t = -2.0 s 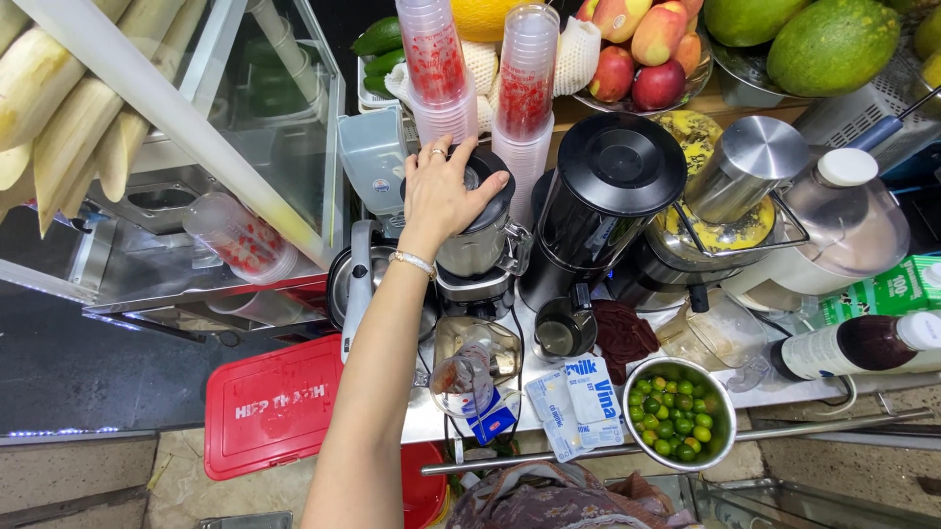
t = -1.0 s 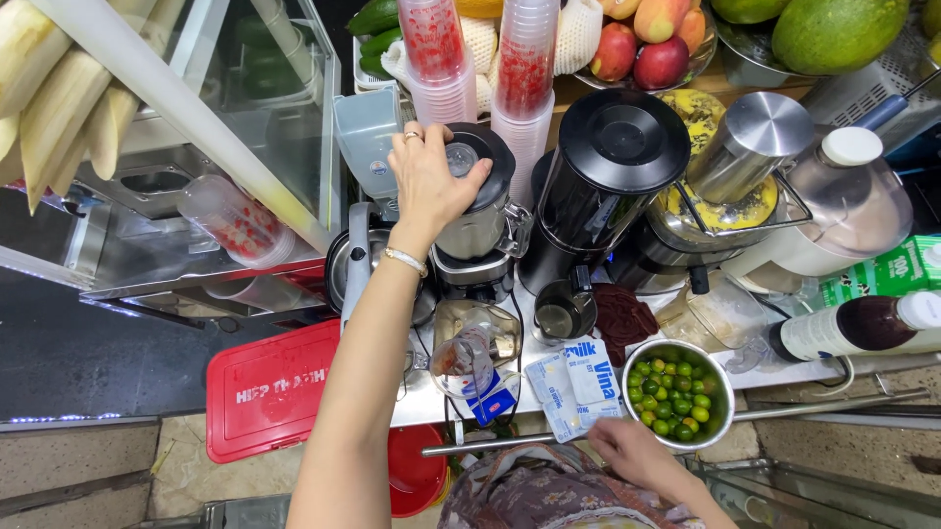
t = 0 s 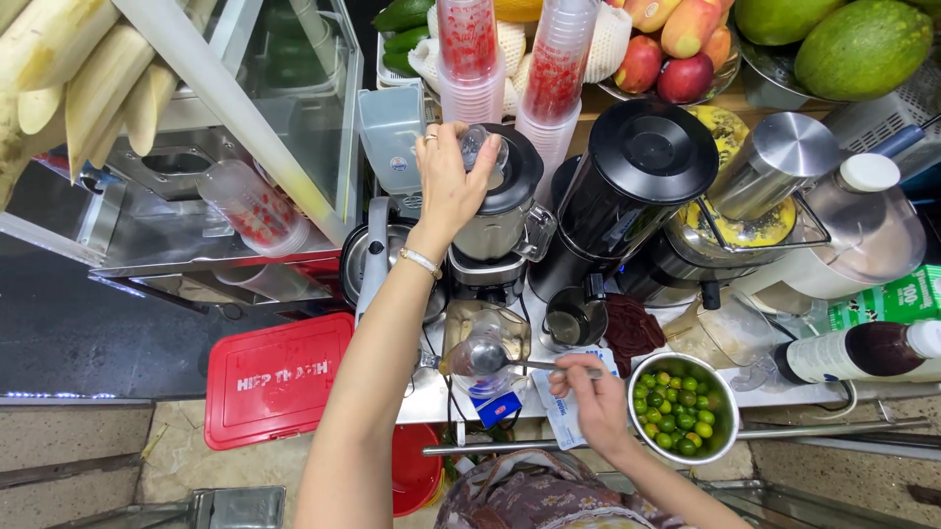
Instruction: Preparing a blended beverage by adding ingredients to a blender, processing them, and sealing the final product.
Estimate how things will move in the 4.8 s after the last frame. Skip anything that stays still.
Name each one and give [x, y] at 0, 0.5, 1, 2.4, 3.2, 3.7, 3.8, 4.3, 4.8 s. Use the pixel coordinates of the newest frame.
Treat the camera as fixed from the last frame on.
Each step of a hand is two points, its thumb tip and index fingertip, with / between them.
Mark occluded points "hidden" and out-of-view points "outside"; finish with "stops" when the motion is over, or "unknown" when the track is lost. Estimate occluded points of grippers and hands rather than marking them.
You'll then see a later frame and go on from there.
small clear lid cap: [482, 148] [467, 132] [466, 139] [469, 137] [470, 140] [472, 138] [471, 146] [473, 139] [482, 161]
long metal spoon: [526, 363] [558, 176] [509, 136] [529, 144] [532, 152] [490, 191] [496, 194] [549, 126] [602, 304]
left hand: [496, 142]/[465, 129] [450, 116]/[452, 124] [449, 120]/[451, 128] [454, 120]/[451, 125] [452, 120]/[452, 123] [454, 125]/[454, 129] [454, 127]/[455, 129] [459, 125]/[452, 127] [502, 178]/[479, 139]
right hand: [574, 369]/[560, 365] [626, 167]/[608, 170] [510, 102]/[513, 115] [547, 112]/[534, 128] [544, 131]/[533, 145] [494, 202]/[491, 197] [502, 200]/[498, 196] [594, 82]/[574, 102] [677, 292]/[654, 295]

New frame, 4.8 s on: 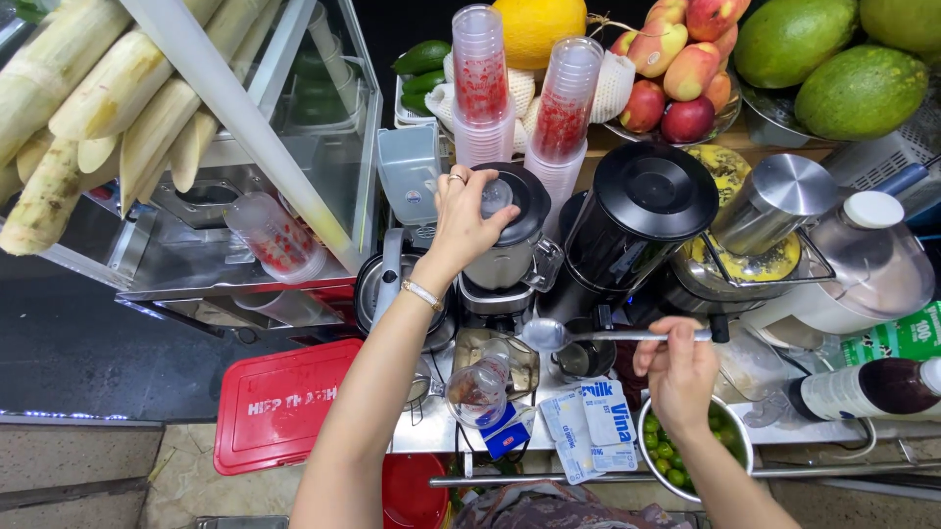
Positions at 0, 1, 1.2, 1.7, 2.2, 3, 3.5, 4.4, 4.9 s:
long metal spoon: [610, 335] [506, 404] [506, 404] [496, 407] stops
left hand: [515, 212]/[494, 175] [554, 227]/[507, 157] stops
right hand: [685, 327]/[661, 328] [498, 445]/[506, 396] [508, 453]/[514, 396] [559, 319]/[553, 309] [547, 288]/[529, 288] [541, 285]/[526, 291] [537, 287]/[529, 295] [540, 289]/[531, 297] [542, 290]/[534, 300]

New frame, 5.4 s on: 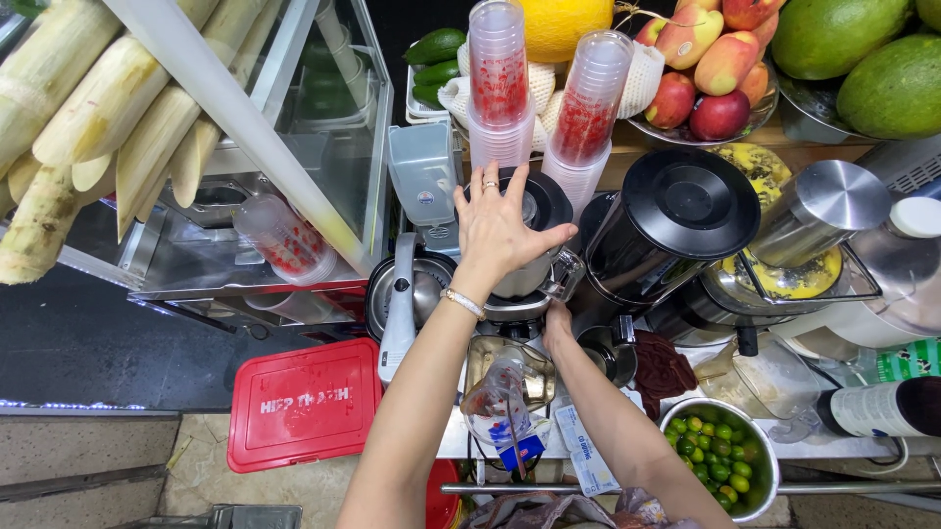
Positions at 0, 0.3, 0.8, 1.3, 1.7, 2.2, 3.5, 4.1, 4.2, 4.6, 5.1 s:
black round blender lid: [528, 212] [528, 212] [528, 212] [528, 212] [528, 212] [522, 211] [441, 196] [592, 372] [596, 376] [581, 373] [560, 355]
small clear lid cap: [526, 207] [526, 207] [526, 207] [526, 207] [526, 207] [521, 205] hidden [599, 370] [602, 374] [582, 370] [562, 353]
left hand: [574, 235]/[521, 164] [574, 235]/[519, 164] [572, 234]/[519, 164] [573, 232]/[520, 162] [576, 234]/[522, 161] [558, 248]/[517, 161] [418, 209]/[426, 163] [546, 360]/[578, 350] [551, 369]/[577, 358] [539, 380]/[554, 363] [527, 375]/[524, 365]
right hand: [557, 291]/[545, 300] [556, 287]/[543, 297] [555, 291]/[544, 298] [556, 291]/[547, 299] [550, 292]/[541, 294] [584, 253]/[586, 229] [650, 298]/[632, 268] [653, 396]/[627, 384] [659, 393]/[639, 382] [650, 375]/[636, 362] [613, 375]/[609, 354]

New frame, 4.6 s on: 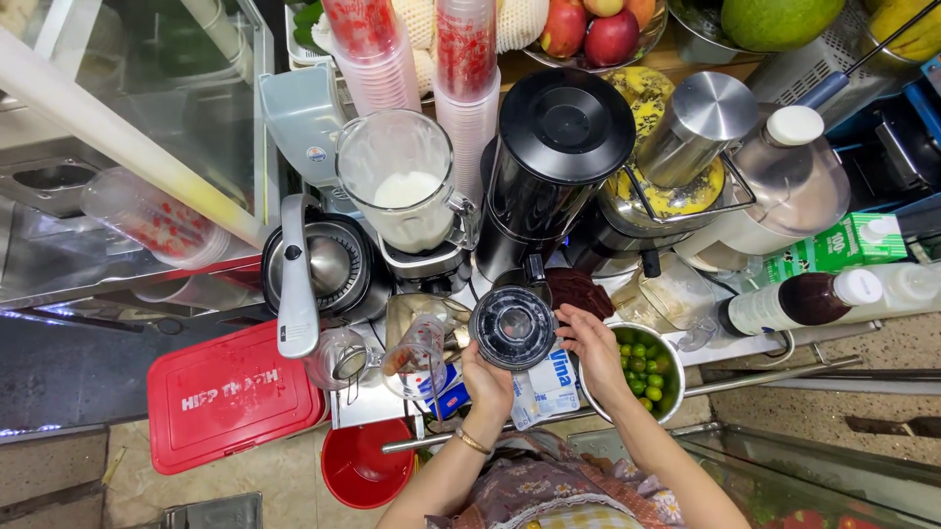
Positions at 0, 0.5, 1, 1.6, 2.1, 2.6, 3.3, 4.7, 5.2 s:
black round blender lid: [513, 326] [486, 313] [473, 330] stops
small clear lid cap: [513, 323] [486, 310] [472, 329] stops
long metal spoon: [434, 382] [434, 382] [426, 372] [417, 197] [414, 176] [439, 233] [437, 386] [442, 207] [414, 232]
left hand: [474, 340]/[488, 321] [461, 337]/[459, 328] [422, 447]/[429, 405] [393, 417]/[375, 384] [383, 425]/[366, 396] [372, 341]/[337, 307] [434, 357]/[391, 299] unknown
right hand: [577, 318]/[564, 307] [542, 323]/[537, 303] [444, 429]/[433, 402] [506, 184]/[488, 181] [454, 133]/[447, 151] [542, 175]/[512, 187] [561, 306]/[534, 310] [509, 190]/[496, 181] [485, 227]/[476, 214]

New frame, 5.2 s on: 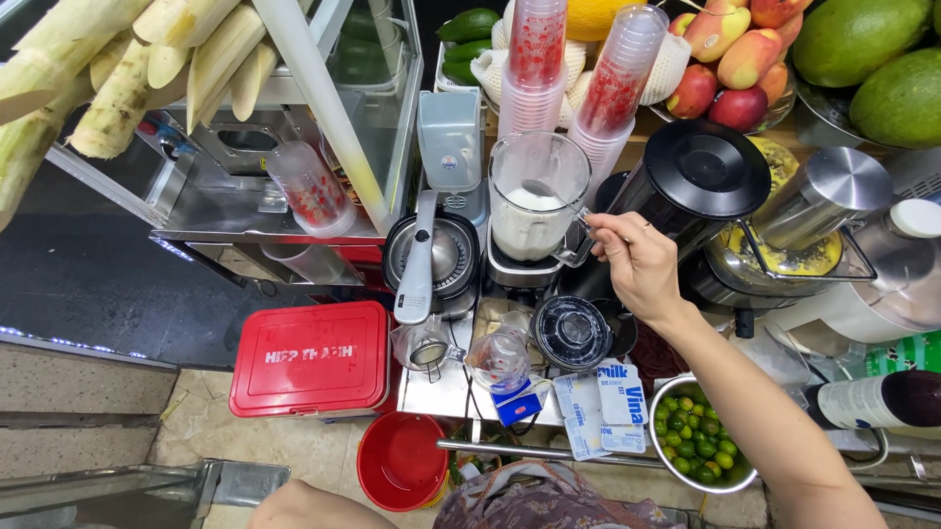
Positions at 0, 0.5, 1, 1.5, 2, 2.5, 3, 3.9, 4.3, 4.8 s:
long metal spoon: [566, 206] [583, 199] [594, 197] [647, 322] [661, 248] [577, 189] [580, 185] [556, 273] [549, 320] [544, 417]
glass blender jar: [535, 195] [535, 195] [535, 195] [535, 195] [535, 195] [538, 171] [541, 165] [496, 267] [463, 321] [453, 417]
clear plastic cup: [498, 360] [498, 360] [498, 360] [515, 332] [466, 370] [452, 378] [478, 330] [471, 335] [459, 377] [446, 419]
right hand: [606, 227]/[598, 215] [630, 224]/[617, 212] [643, 227]/[627, 214] [734, 370]/[710, 354] [733, 271]/[714, 261] [594, 175]/[607, 167] [604, 164]/[603, 146] [564, 256]/[543, 219] [554, 309]/[543, 259] [566, 400]/[555, 363]

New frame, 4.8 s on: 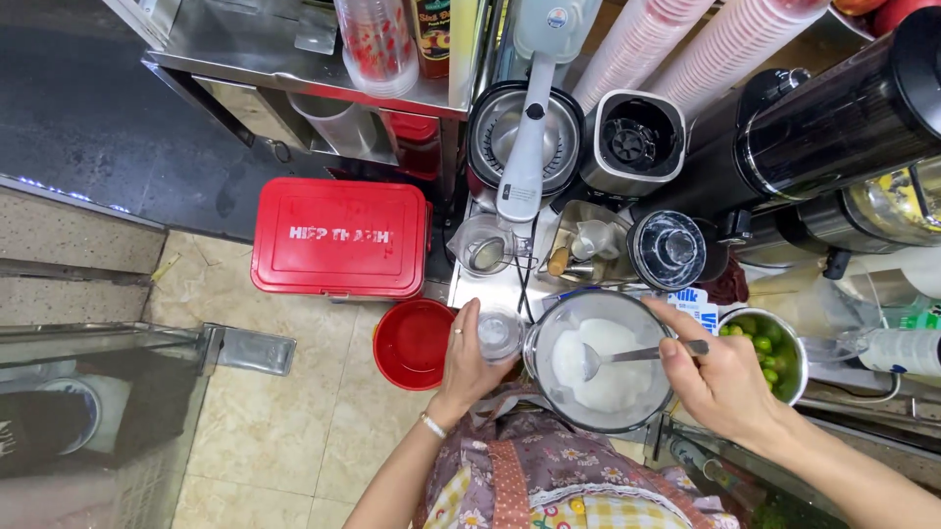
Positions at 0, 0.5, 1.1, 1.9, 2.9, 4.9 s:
long metal spoon: [635, 354] [630, 361] [460, 338] hidden [358, 385] [370, 257]
glass blender jar: [598, 360] [602, 353] [437, 336] [388, 323] [347, 408] [344, 304]
clear plastic cup: [497, 335] [511, 301] hidden hidden hidden hidden
left hand: [514, 354]/[472, 300] [503, 372]/[492, 347] [554, 388]/[546, 354] [420, 376]/[412, 358] [335, 473]/[322, 478] [309, 406]/[303, 401]
right hand: [667, 341]/[653, 300] [661, 354]/[661, 319] [494, 329]/[490, 285] [397, 341]/[379, 322] [372, 370]/[367, 363] outside

